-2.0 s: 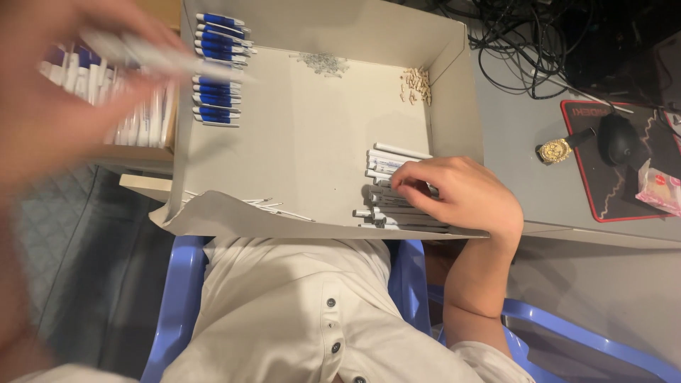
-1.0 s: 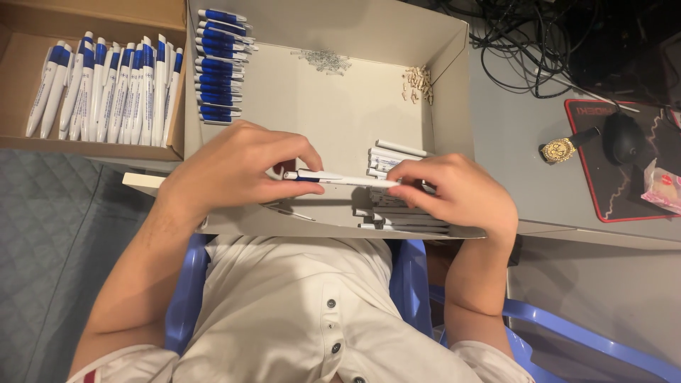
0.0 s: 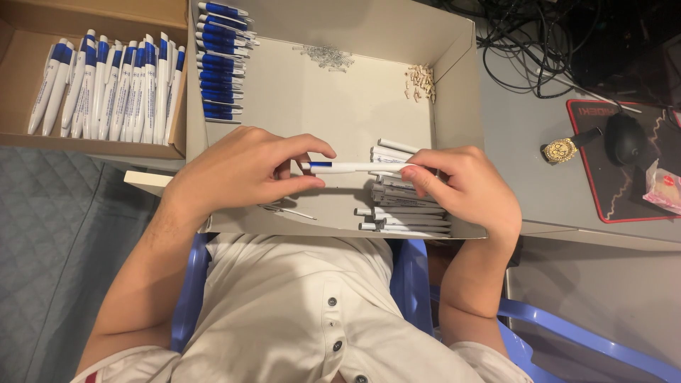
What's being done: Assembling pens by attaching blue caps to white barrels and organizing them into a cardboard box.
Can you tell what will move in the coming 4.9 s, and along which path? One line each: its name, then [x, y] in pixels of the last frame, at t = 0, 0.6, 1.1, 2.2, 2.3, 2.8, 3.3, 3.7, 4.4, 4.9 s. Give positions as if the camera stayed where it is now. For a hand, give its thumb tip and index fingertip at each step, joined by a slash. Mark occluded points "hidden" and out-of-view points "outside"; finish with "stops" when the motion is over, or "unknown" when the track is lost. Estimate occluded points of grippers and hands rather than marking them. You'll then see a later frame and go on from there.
left hand: [317, 185]/[325, 162] [309, 180]/[320, 160] [310, 179]/[316, 170] [312, 178]/[322, 158] [311, 176]/[322, 159] [314, 174]/[319, 166] [318, 183]/[327, 160] [313, 180]/[320, 164] [320, 177]/[331, 165] [319, 173]/[316, 182]
right hand: [407, 166]/[409, 185] [414, 162]/[418, 200] [408, 169]/[414, 197] [412, 163]/[420, 193] [413, 161]/[419, 192] [411, 163]/[417, 187] [409, 169]/[405, 179] [408, 161]/[420, 196] [409, 164]/[423, 196] [409, 172]/[411, 181]

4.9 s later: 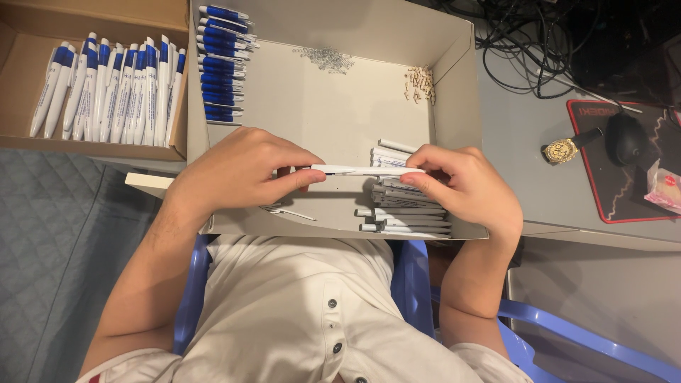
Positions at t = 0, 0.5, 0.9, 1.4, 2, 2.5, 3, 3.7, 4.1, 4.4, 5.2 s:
left hand: [319, 173]/[316, 183] [315, 181]/[326, 155] [317, 176]/[321, 171] [319, 175]/[308, 183] [313, 174]/[323, 154] [311, 165]/[318, 167] [314, 172]/[323, 156] [312, 161]/[320, 170] [318, 181]/[329, 153] [315, 172]/[318, 169] [320, 177]/[327, 156]

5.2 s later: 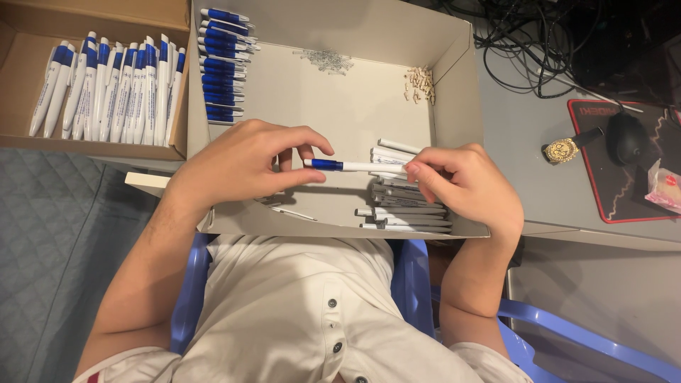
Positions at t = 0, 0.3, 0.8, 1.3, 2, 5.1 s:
blue pen cap with white clip: [326, 164] [327, 161] [329, 162] [329, 159] [325, 140] hidden
left hand: [320, 177]/[327, 155] [316, 173]/[324, 160] [313, 162]/[319, 171] [311, 160]/[319, 172] [309, 132]/[309, 157] unknown
right hand: [413, 165]/[414, 187] [414, 163]/[417, 191] [411, 173]/[409, 171] [413, 168]/[399, 173] [419, 163]/[406, 168] [419, 173]/[414, 188]

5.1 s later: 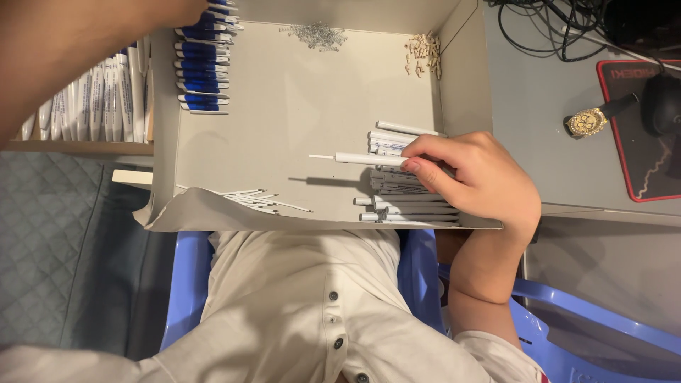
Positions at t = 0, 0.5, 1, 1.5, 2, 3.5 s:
white pen barrel: [377, 160] [377, 160] [380, 154] [392, 147] [405, 164] [417, 165]
thin white ink refill: [322, 156] [323, 157] [326, 149] hidden hidden [290, 168]
right hand: [415, 156]/[410, 173] [417, 157]/[406, 170] [414, 160]/[409, 165] [415, 152]/[415, 152] [405, 173]/[405, 157] [411, 166]/[398, 163]

